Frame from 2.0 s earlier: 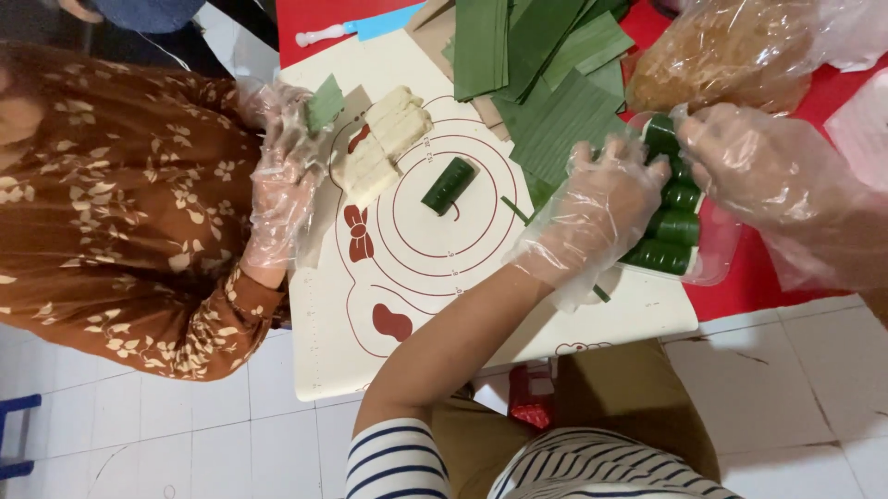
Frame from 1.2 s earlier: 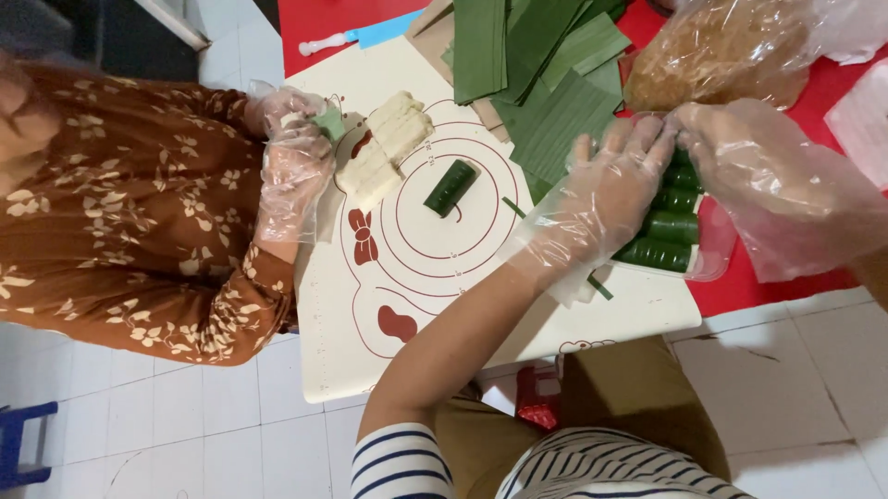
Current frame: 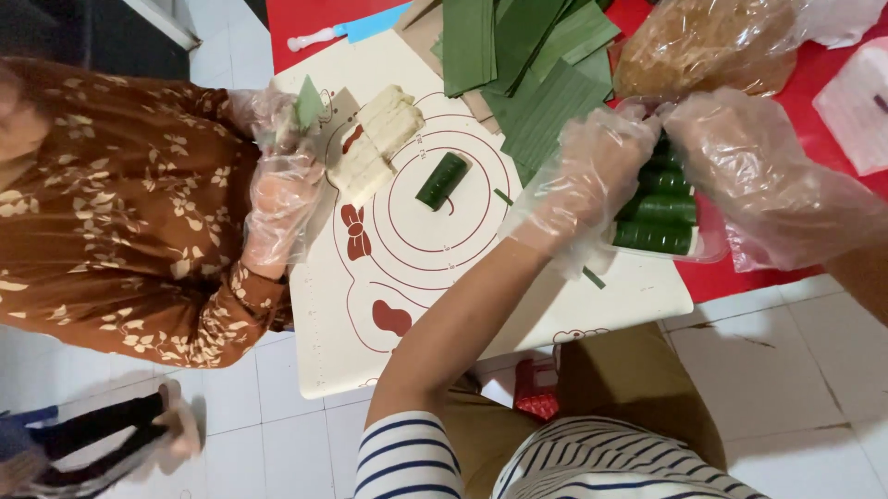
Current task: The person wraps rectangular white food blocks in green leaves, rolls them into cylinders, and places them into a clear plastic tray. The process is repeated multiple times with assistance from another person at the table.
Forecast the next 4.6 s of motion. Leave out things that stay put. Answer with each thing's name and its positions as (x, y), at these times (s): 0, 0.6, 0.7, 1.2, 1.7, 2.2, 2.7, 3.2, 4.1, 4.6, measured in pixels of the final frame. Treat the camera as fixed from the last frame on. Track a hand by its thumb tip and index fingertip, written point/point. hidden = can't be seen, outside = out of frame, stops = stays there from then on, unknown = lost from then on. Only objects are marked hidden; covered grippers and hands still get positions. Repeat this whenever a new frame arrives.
clear plastic tray of rolls: (663, 187) (666, 183) (669, 188) (672, 185) (678, 181) (671, 188) (677, 190) (682, 186) (623, 207) (625, 208)
left hand: (626, 154)/(645, 133) (687, 236)/(653, 234) (638, 225)/(634, 224) (684, 220)/(676, 184) (631, 185)/(647, 149) (638, 143)/(645, 129) (639, 154)/(646, 148) (631, 128)/(645, 127) (598, 163)/(597, 150) (584, 262)/(588, 246)
right hand: (701, 151)/(678, 120) (681, 149)/(664, 138) (687, 149)/(676, 133) (695, 136)/(679, 124) (687, 132)/(690, 130) (702, 207)/(680, 187) (694, 148)/(684, 157) (700, 154)/(692, 112) (647, 232)/(635, 200) (584, 211)/(574, 227)

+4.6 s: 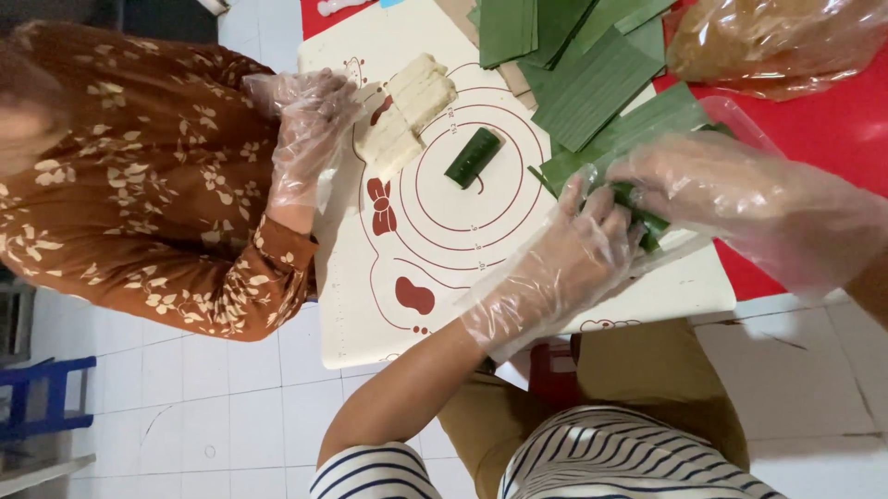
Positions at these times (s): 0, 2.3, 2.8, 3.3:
clear plastic tray of rolls: (666, 191) hidden (675, 161) (651, 168)
left hand: (616, 246)/(621, 230) (731, 130)/(734, 149) (693, 267)/(681, 180) (579, 185)/(620, 189)
right hand: (622, 194)/(610, 209) (656, 113)/(648, 119) (745, 191)/(694, 143) (700, 194)/(671, 168)

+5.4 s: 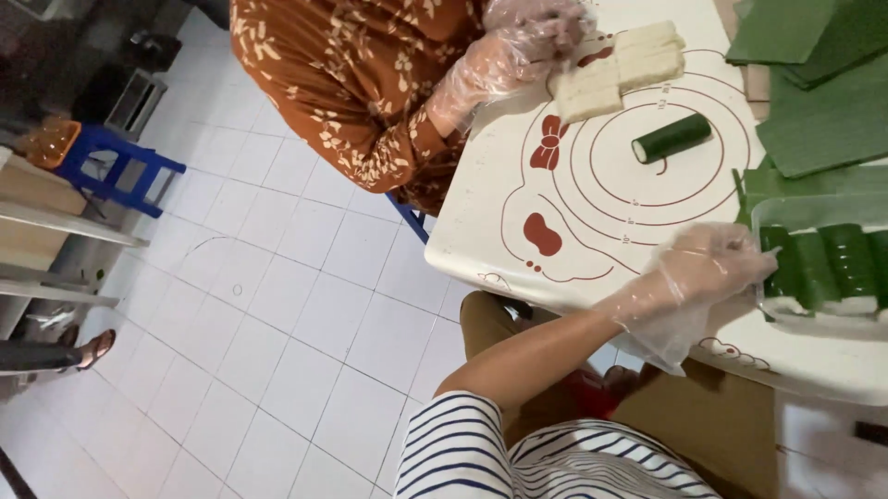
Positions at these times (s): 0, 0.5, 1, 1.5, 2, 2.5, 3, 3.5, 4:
clear plastic tray of rolls: (830, 263) (736, 289) (686, 311) (565, 267) (403, 296) (228, 370) (109, 279) (49, 274) outside
left hand: (772, 261)/(754, 276) (656, 312)/(631, 261) (601, 330)/(583, 278) (498, 256)/(505, 241) (317, 306)/(332, 293) (159, 424)/(200, 401) (35, 321)/(73, 306) (30, 306)/(23, 308) outside

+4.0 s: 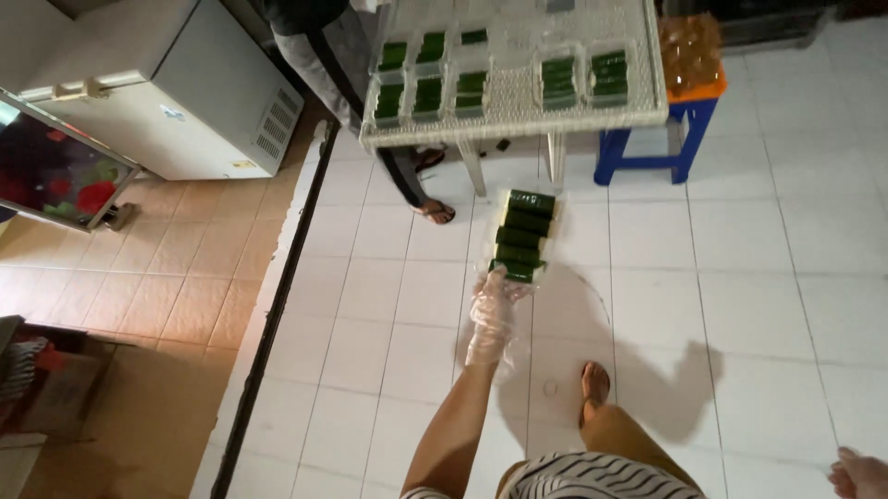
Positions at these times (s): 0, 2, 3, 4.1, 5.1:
clear plastic tray of rolls: (522, 238) (522, 99) hidden hidden hidden
left hand: (503, 267)/(509, 270) (522, 132)/(526, 140) outside outside unknown

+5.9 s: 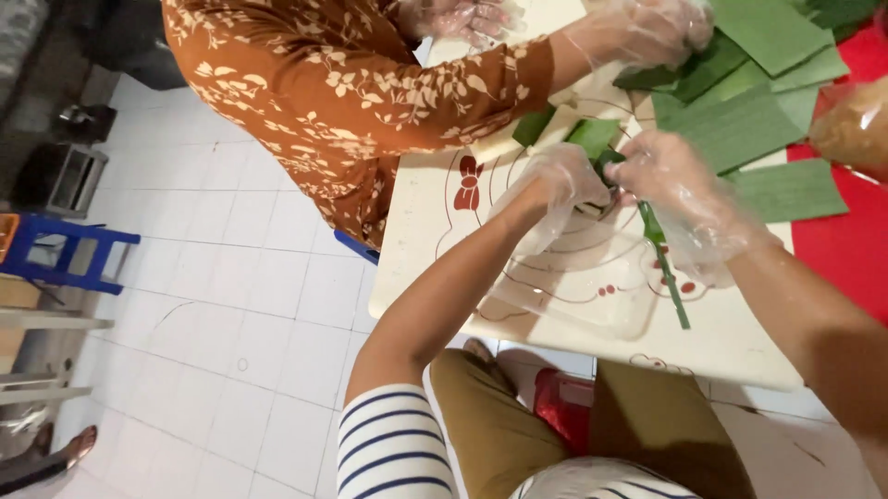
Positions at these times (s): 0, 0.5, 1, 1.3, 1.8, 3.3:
green leaf-wrapped roll: (606, 177) (636, 155) (619, 210) (589, 270) (660, 308) (782, 308)
clear plastic tray: (576, 277) (576, 277) (576, 277) (562, 291) (630, 304) (801, 277)
left hand: (605, 192)/(594, 193) (664, 192)/(639, 160) (497, 228)/(524, 218) (483, 266)/(506, 245) (551, 328)/(539, 308) (670, 316)/(663, 303)
right hand: (614, 178)/(619, 159) (635, 172)/(630, 163) (617, 211)/(623, 199) (580, 270)/(587, 268) (657, 319)/(653, 293) (778, 300)/(777, 262)

